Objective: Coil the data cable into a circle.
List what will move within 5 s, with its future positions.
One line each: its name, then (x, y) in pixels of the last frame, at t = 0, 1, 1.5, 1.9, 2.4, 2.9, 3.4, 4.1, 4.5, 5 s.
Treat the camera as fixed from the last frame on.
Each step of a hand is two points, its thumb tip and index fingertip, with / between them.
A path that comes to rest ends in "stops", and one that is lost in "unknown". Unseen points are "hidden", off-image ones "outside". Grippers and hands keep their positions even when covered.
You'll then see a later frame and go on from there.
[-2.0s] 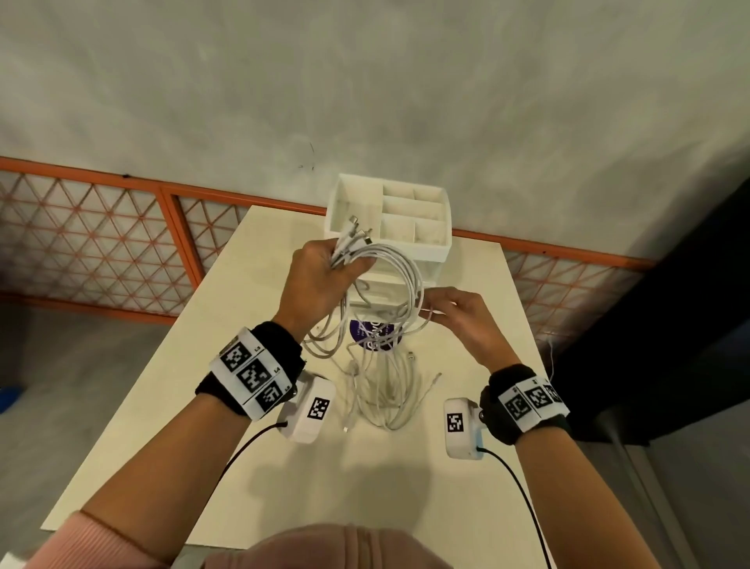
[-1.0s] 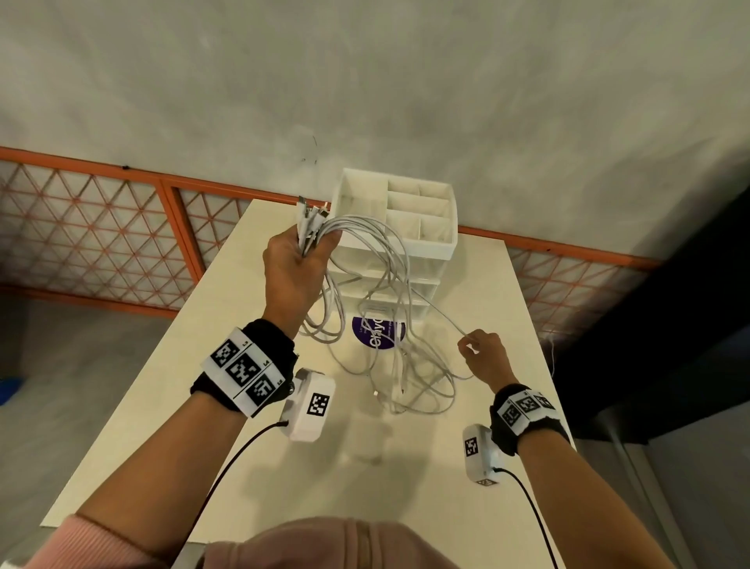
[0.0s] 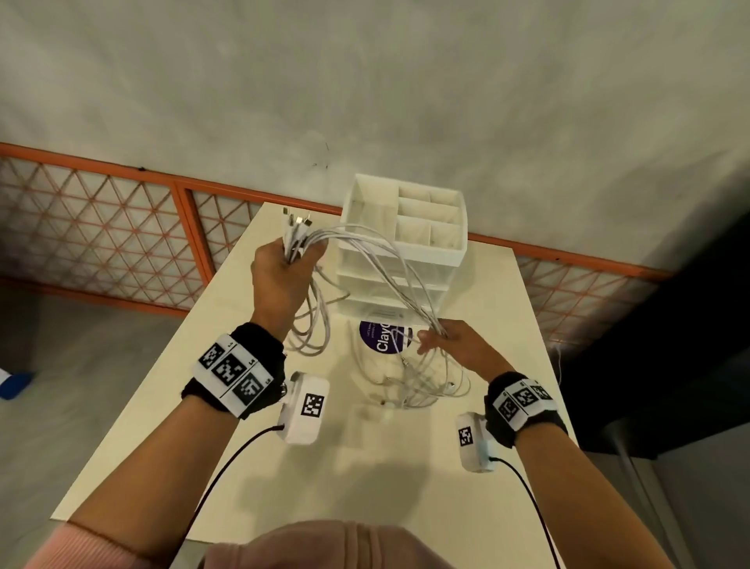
bundle of white data cables: (375, 282) (397, 338) (392, 288) (390, 376) (396, 366) (385, 338) (391, 335) (403, 354) (414, 373) (423, 378)
left hand: (320, 238)/(306, 262) (396, 310)/(386, 314) (365, 274)/(351, 292) (397, 301)/(387, 294) (412, 284)/(388, 313) (321, 218)/(327, 261) (344, 214)/(344, 260) (363, 225)/(366, 269) (363, 278)/(356, 291) (398, 282)/(376, 324)
right hand: (417, 334)/(422, 345) (411, 322)/(411, 326) (450, 351)/(480, 368) (471, 369)/(499, 337) (413, 262)/(402, 260) (379, 333)/(382, 334) (380, 340)/(381, 340) (376, 326)/(368, 310) (392, 284)/(404, 325) (400, 286)/(430, 323)

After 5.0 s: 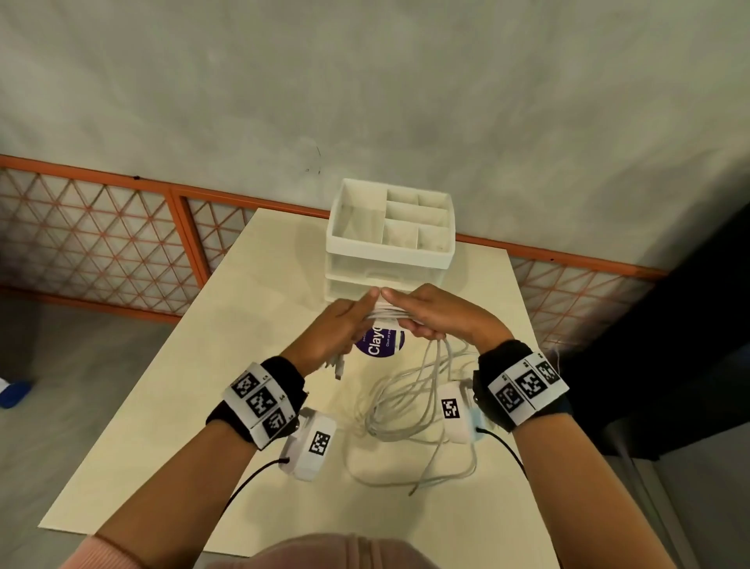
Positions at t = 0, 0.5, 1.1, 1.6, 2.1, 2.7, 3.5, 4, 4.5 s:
bundle of white data cables: (404, 381) (413, 364) (412, 352) (393, 329) (383, 319) (378, 319) (378, 339) (382, 333) (370, 307)
left hand: (379, 286)/(357, 328) (370, 283)/(351, 313) (331, 248)/(303, 278) (356, 264)/(340, 296) (369, 271)/(372, 300) (365, 266)/(372, 292) (393, 298)/(394, 318) (402, 307)/(401, 324) (375, 258)/(380, 290)
right hand: (382, 289)/(412, 326) (401, 317)/(409, 324) (422, 281)/(421, 303) (414, 274)/(415, 282) (400, 251)/(375, 259) (388, 273)/(372, 306) (381, 257)/(383, 282) (385, 267)/(377, 255) (365, 272)/(347, 304)

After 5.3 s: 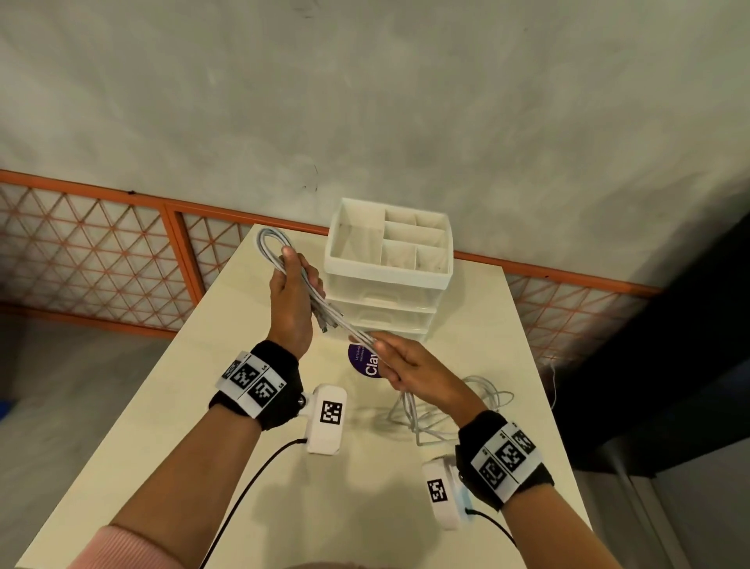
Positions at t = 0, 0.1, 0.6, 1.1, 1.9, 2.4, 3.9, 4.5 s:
bundle of white data cables: (334, 317) (327, 323) (339, 325) (370, 317) (391, 326) (395, 339) (387, 321) (363, 255)
left hand: (287, 245)/(309, 270) (287, 245)/(308, 269) (334, 254)/(335, 284) (381, 270)/(399, 304) (389, 290)/(387, 349) (392, 306)/(396, 359) (407, 297)/(407, 325) (378, 226)/(382, 253)
right hand: (375, 342)/(354, 341) (358, 351)/(337, 344) (390, 332)/(376, 320) (377, 317)/(393, 288) (397, 285)/(399, 292) (389, 284)/(407, 264) (409, 288)/(375, 315) (433, 306)/(424, 280)

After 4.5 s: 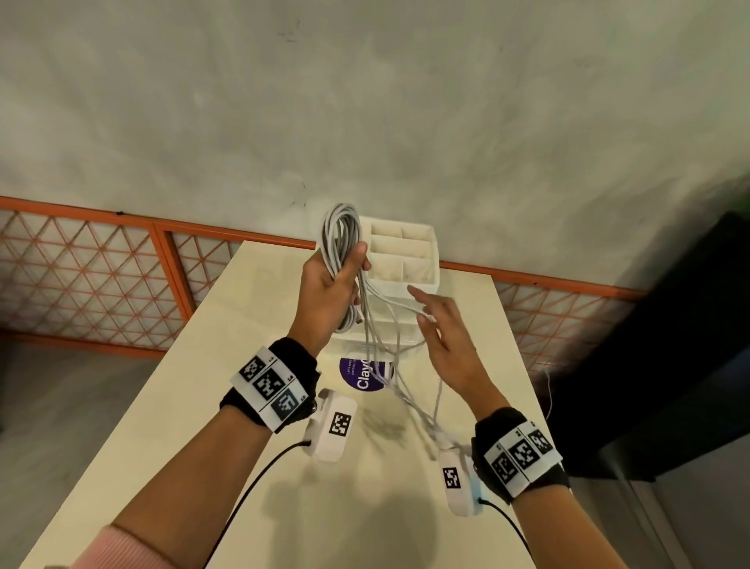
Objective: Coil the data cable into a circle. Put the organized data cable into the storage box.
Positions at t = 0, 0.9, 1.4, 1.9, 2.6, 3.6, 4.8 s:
bundle of white data cables: (347, 270) (308, 242) (315, 248) (342, 263) (321, 256) (351, 283) (306, 282)
left hand: (360, 242)/(365, 267) (318, 213)/(323, 237) (326, 222)/(329, 243) (354, 240)/(353, 260) (337, 228)/(337, 245) (370, 252)/(372, 279) (303, 242)/(309, 263)
right hand: (419, 318)/(408, 292) (418, 316)/(418, 323) (400, 384)/(399, 373) (411, 383)/(399, 383) (389, 413)/(388, 421) (356, 351)/(362, 308) (334, 347)/(326, 296)

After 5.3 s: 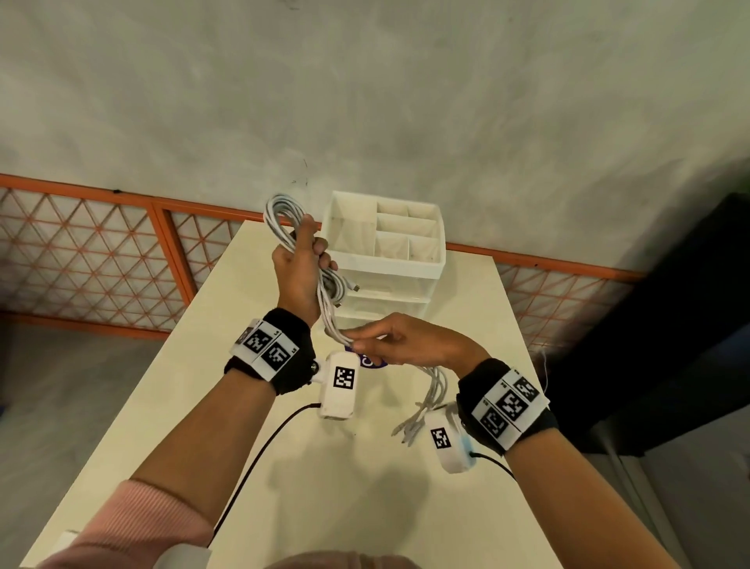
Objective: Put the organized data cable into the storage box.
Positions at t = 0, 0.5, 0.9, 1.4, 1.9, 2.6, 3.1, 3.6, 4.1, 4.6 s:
bundle of white data cables: (314, 267) (353, 277) (377, 278) (381, 289) (384, 305) (398, 330) (384, 300) (378, 302) (375, 306) (390, 309)
left hand: (311, 216)/(318, 233) (368, 243)/(368, 262) (392, 248)/(404, 270) (397, 255)/(414, 289) (403, 265)/(399, 311) (425, 310)/(412, 348) (392, 269)/(402, 301) (394, 275)/(414, 275) (387, 270)/(402, 295) (407, 295)/(412, 295)
right hand: (353, 341)/(334, 337) (397, 306)/(388, 299) (390, 286)/(399, 268) (385, 298)/(396, 280) (407, 288)/(428, 290) (395, 279)/(418, 258) (421, 271)/(405, 281) (397, 290)/(387, 256) (394, 279)/(388, 280) (374, 351)/(368, 324)

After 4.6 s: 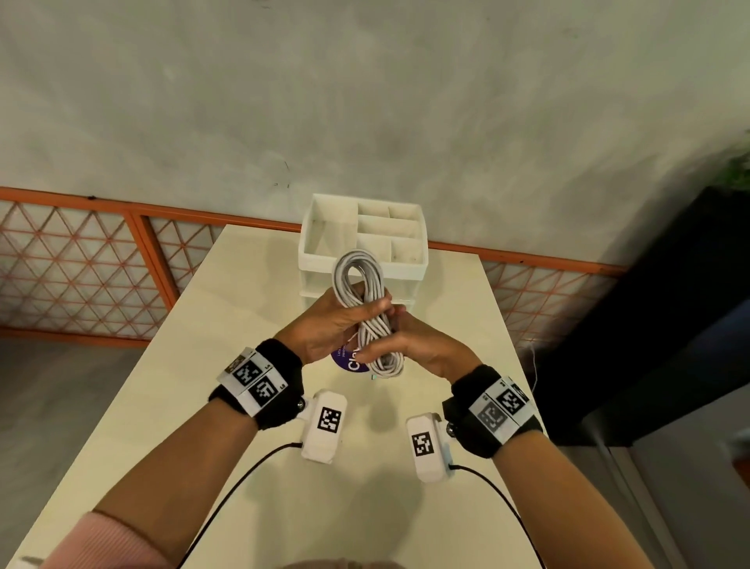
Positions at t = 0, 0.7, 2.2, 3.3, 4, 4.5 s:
bundle of white data cables: (369, 314) (374, 327) (401, 351) (356, 325) (360, 318) (375, 312)
clear plastic drawer: (357, 306) (357, 306) (359, 306) (340, 327) (340, 326) (355, 314)
left hand: (386, 300)/(391, 299) (376, 274)/(388, 265) (357, 290)/(365, 307) (352, 339)/(363, 349) (351, 338)/(364, 348) (351, 324)/(366, 335)
right hand: (354, 357)/(348, 330) (361, 374)/(359, 359) (394, 373)/(405, 374) (359, 346)/(359, 341) (355, 330)/(381, 299) (398, 356)/(410, 325)

